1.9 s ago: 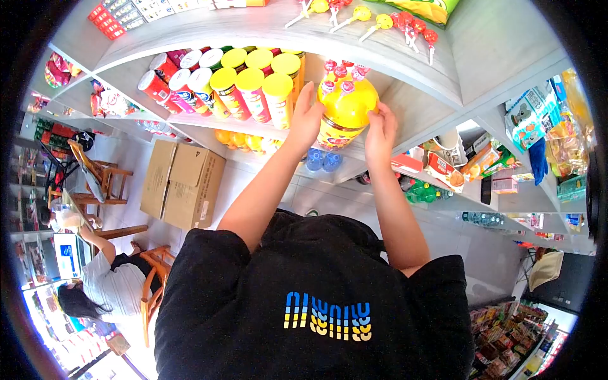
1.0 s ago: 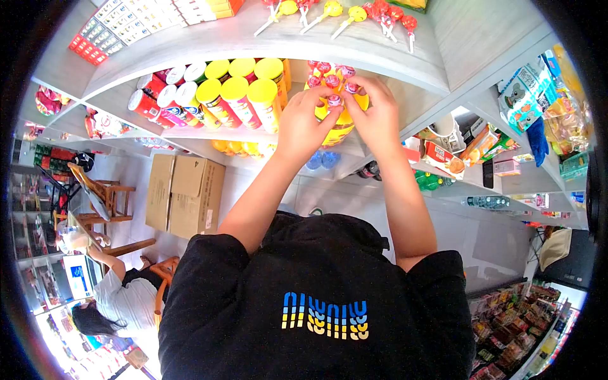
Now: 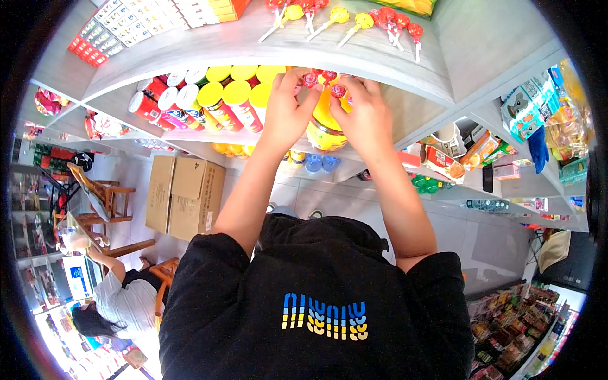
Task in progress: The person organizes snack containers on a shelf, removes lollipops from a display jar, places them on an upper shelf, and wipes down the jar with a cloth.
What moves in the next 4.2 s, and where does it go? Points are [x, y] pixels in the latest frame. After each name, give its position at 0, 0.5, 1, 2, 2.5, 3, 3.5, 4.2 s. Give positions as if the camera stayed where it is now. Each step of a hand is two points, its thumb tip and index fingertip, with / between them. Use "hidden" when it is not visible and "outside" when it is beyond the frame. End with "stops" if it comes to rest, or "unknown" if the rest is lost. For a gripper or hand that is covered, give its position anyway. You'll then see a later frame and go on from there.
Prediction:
small bunch of red and pink lollipops: [306, 82] [318, 102] [320, 105] hidden hidden outside outside hidden
small bunch of red and pink lollipops: [340, 91] [337, 90] [334, 89] outside outside [391, 12] [390, 10] [389, 21]
left hand: [317, 89]/[309, 74] [325, 107]/[318, 93] [325, 113]/[322, 98] outside/[330, 1] outside outside outside [362, 1]/outside
right hand: [336, 98]/[342, 81] [333, 94]/[337, 81] [333, 93]/[338, 78] outside outside [403, 15]/[401, 8] [396, 8]/[395, 4] [400, 1]/outside

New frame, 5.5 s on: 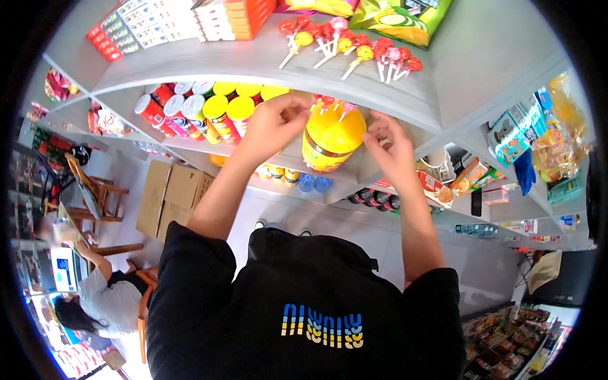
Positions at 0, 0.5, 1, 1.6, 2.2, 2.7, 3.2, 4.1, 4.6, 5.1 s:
bunch of pink lollipops: [348, 107] [348, 104] [349, 103] [348, 104] [338, 99] stops
left hand: [308, 116]/[305, 107] [333, 109]/[322, 83] [329, 108]/[325, 93] [333, 119]/[320, 84] [326, 142]/[307, 113] [322, 137]/[308, 116] [321, 133]/[307, 112] [322, 137]/[308, 112] [321, 137]/[304, 110] [340, 126]/[335, 87]
right hand: [366, 136]/[370, 119] [341, 111]/[351, 100] [343, 109]/[350, 101] [338, 109]/[350, 105] [336, 131]/[358, 106] [331, 148]/[346, 104] [329, 146]/[344, 105] [329, 151]/[351, 112] [332, 148]/[349, 108] [341, 110]/[350, 94]

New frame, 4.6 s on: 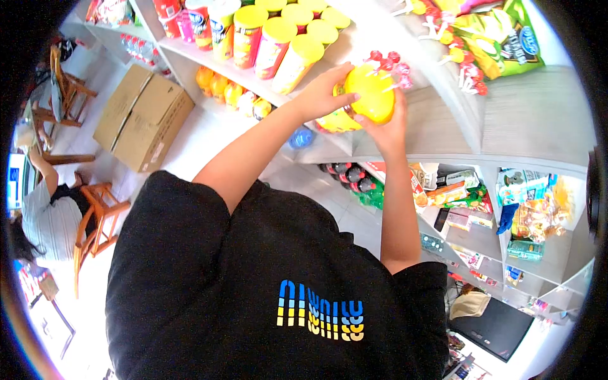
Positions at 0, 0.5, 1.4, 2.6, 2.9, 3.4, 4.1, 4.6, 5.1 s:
yellow lollipop display jar: [361, 98] [366, 105] [367, 105] [375, 104] [371, 103] [373, 102] [372, 98] [371, 101] [368, 101]
bunch of pink lollipops: [403, 75] [403, 75] [420, 84] [502, 117] [497, 89] [494, 97] [485, 98] stops
left hand: [358, 98]/[349, 64] [383, 97]/[400, 61] [381, 98]/[370, 44] [382, 97]/[370, 48] [379, 97]/[368, 53] [378, 95]/[372, 62] [381, 96]/[378, 59] [377, 98]/[368, 61] [376, 96]/[359, 56]
right hand: [359, 113]/[394, 86] [395, 84]/[409, 75] [406, 74]/[411, 69] [494, 110]/[490, 110] [495, 84]/[496, 94] [494, 86]/[497, 97] [496, 129]/[493, 131] [422, 130]/[416, 128] [369, 67]/[383, 53]

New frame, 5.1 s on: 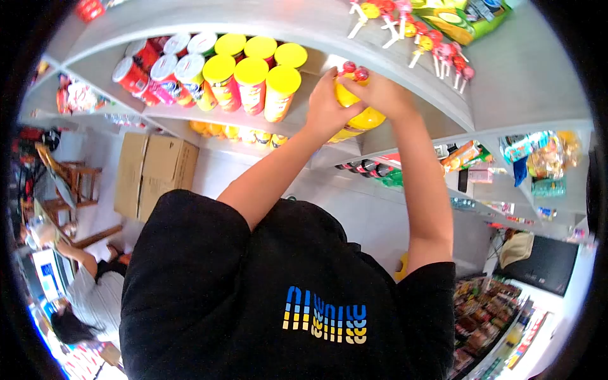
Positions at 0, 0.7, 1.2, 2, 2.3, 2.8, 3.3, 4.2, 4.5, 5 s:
bunch of red lollipops: [353, 71] [347, 69] [348, 68] [349, 68] [353, 69] [357, 67] [365, 61] [385, 65] [358, 65] [364, 56]
left hand: [363, 103]/[333, 69] [365, 103]/[339, 75] [366, 104]/[335, 75] [365, 103]/[337, 75] [366, 99]/[339, 72] [369, 93]/[336, 73] stops
right hand: [346, 80]/[355, 59] [339, 73]/[339, 63] [339, 73]/[337, 62] [339, 72]/[336, 60] [340, 76]/[337, 62] [366, 60]/[356, 54] [384, 58]/[384, 51] [362, 68]/[365, 66] [347, 73]/[349, 59] [354, 62]/[359, 54]

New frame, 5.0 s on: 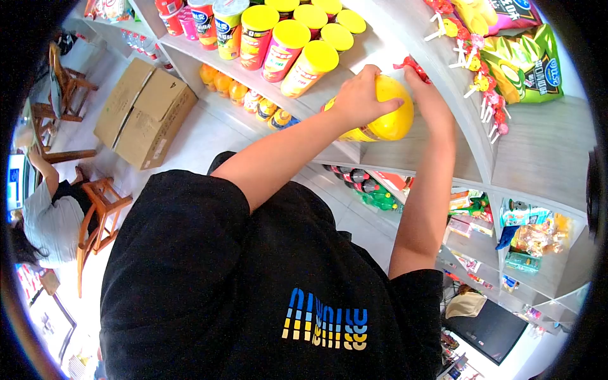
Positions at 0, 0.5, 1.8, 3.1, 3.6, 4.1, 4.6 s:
blue cloth: [506, 237] [506, 237] [506, 237] [460, 273] [422, 144] [406, 96] [392, 121]
bunch of red lollipops: [414, 68] [437, 168] outside outside hidden hidden hidden
left hand: [399, 104]/[375, 75] [399, 104]/[384, 75] [397, 102]/[391, 77] [383, 97]/[377, 68] [381, 131]/[378, 77] [384, 134]/[377, 78] [377, 122]/[380, 79]
right hand: [404, 69]/[409, 65] [429, 163]/[441, 144] outside [478, 288]/[479, 265] [434, 142]/[445, 133] [407, 88]/[408, 82] [375, 136]/[376, 127]

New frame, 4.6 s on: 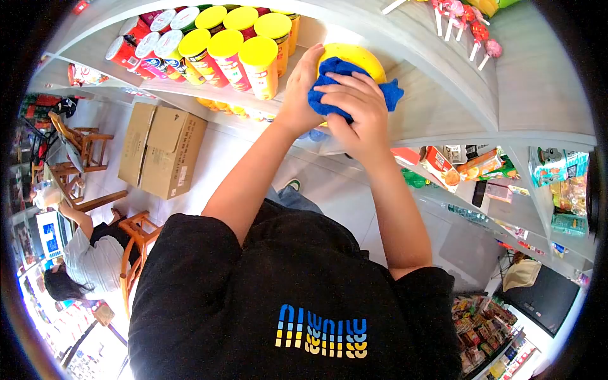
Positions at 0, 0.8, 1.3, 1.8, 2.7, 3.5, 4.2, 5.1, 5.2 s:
blue cloth: [347, 88] [369, 78] [395, 96] [372, 94] [367, 87] [370, 67] [376, 66] [353, 73] [367, 62]
left hand: [342, 95]/[322, 48] [353, 111]/[325, 53] [353, 110]/[325, 52] [352, 110]/[324, 53] [353, 107]/[325, 54] [360, 104]/[325, 56] [364, 96]/[330, 44] stops
right hand: [329, 113]/[326, 103] [365, 92]/[366, 73] [386, 97]/[398, 79] [366, 100]/[369, 83] [361, 94]/[366, 78] [364, 69]/[370, 56] [369, 69]/[375, 54] [348, 82]/[346, 69] [358, 65]/[359, 53]

